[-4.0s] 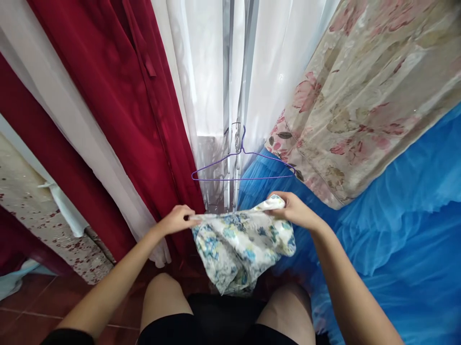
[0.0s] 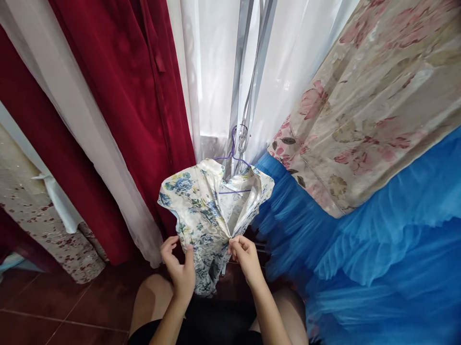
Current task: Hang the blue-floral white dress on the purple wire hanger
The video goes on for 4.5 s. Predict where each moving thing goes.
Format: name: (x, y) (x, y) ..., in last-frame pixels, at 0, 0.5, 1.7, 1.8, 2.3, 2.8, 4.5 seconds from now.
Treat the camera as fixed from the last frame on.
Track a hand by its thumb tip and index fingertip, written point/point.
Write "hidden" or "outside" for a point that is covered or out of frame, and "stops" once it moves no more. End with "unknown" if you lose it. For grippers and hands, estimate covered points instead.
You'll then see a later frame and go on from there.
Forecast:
blue-floral white dress: (212, 222) (228, 220) (235, 226) (241, 235) (264, 251) (234, 225) (232, 213)
purple wire hanger: (233, 170) (233, 170) (233, 170) (233, 170) (233, 170) (233, 170) (260, 165)
left hand: (194, 244)/(182, 236) (227, 256)/(227, 260) (215, 200)/(219, 205) (229, 205)/(232, 208) (249, 252)/(241, 255) (192, 203)/(190, 207) unknown
right hand: (230, 238)/(231, 250) (237, 183)/(236, 192) (225, 221)/(226, 221) (232, 225)/(226, 224) (287, 217)/(292, 221) (255, 177)/(251, 171) (292, 199)/(297, 191)

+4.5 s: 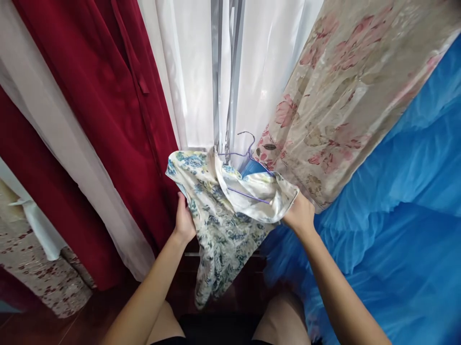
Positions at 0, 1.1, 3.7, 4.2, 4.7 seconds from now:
blue-floral white dress: (223, 220) (217, 235) (265, 254) (249, 296) (213, 247)
purple wire hanger: (245, 172) (232, 181) (234, 175) stops
right hand: (277, 201)/(281, 193) (224, 239)/(226, 245) (253, 244)/(238, 242) (260, 289)/(257, 290) (245, 201)/(242, 187)

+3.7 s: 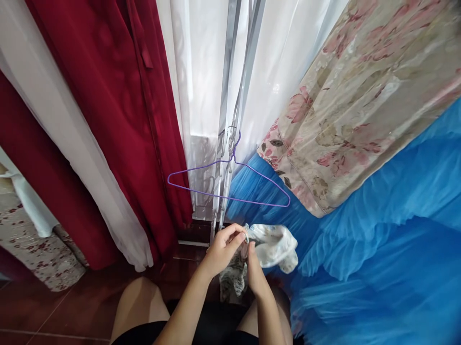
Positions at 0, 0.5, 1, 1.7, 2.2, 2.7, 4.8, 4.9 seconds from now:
blue-floral white dress: (259, 253) (239, 295) (206, 240) (226, 220) (231, 224) (213, 228) (213, 233) (213, 229)
purple wire hanger: (230, 179) (230, 179) (230, 179) (236, 170) (231, 170) (227, 169) hidden (219, 170)
right hand: (248, 241)/(232, 237) (252, 290)/(249, 289) (244, 197)/(242, 182) (273, 200)/(287, 180) unknown

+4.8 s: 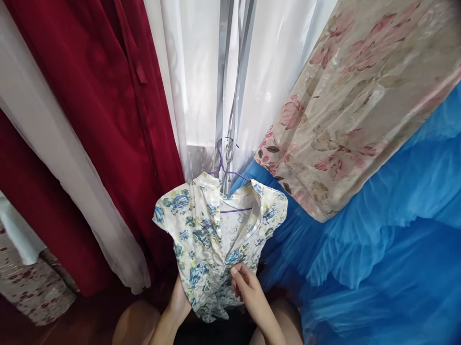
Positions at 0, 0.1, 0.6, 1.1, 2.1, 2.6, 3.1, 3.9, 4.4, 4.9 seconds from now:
blue-floral white dress: (216, 247) (216, 242) (216, 239) (221, 229) (207, 222) (228, 242) (247, 290) (205, 258) (209, 227) (202, 231)
right hand: (232, 268)/(232, 279) (226, 261)/(229, 273) (234, 266)/(242, 278) (234, 212)/(235, 223) (222, 221)/(227, 230) (257, 248)/(255, 257) unknown

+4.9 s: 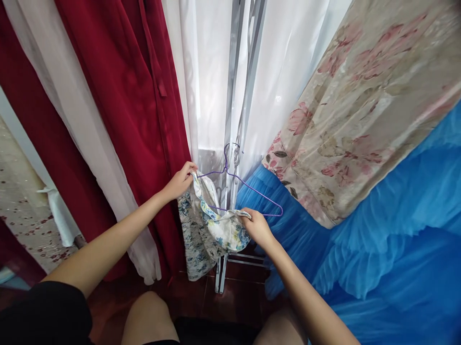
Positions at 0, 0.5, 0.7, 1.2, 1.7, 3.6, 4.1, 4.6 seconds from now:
blue-floral white dress: (209, 228) (221, 240) (222, 245) (227, 241) (220, 240) hidden (226, 240) (225, 244)
purple wire hanger: (229, 187) (227, 182) (226, 182) (226, 177) (226, 176) hidden (237, 181) (236, 181)
left hand: (192, 175)/(196, 171) (192, 180)/(190, 189) (189, 182)/(189, 187) (186, 177)/(184, 184) (174, 198)/(178, 199) unknown
right hand: (244, 215)/(239, 220) (269, 209)/(278, 193) (273, 205)/(275, 207) (269, 181)/(260, 196) unknown

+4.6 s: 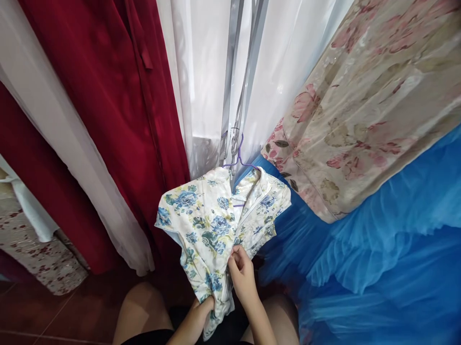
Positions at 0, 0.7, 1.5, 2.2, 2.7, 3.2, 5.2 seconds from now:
blue-floral white dress: (220, 240) (227, 223) (221, 232) (233, 212) (246, 277) (244, 299) (211, 222)
right hand: (228, 254)/(230, 261) (225, 259)/(223, 272) (236, 191)/(233, 200) (230, 223)/(230, 232) (234, 262)/(232, 247) (272, 286)/(268, 274) (268, 199)/(255, 200)

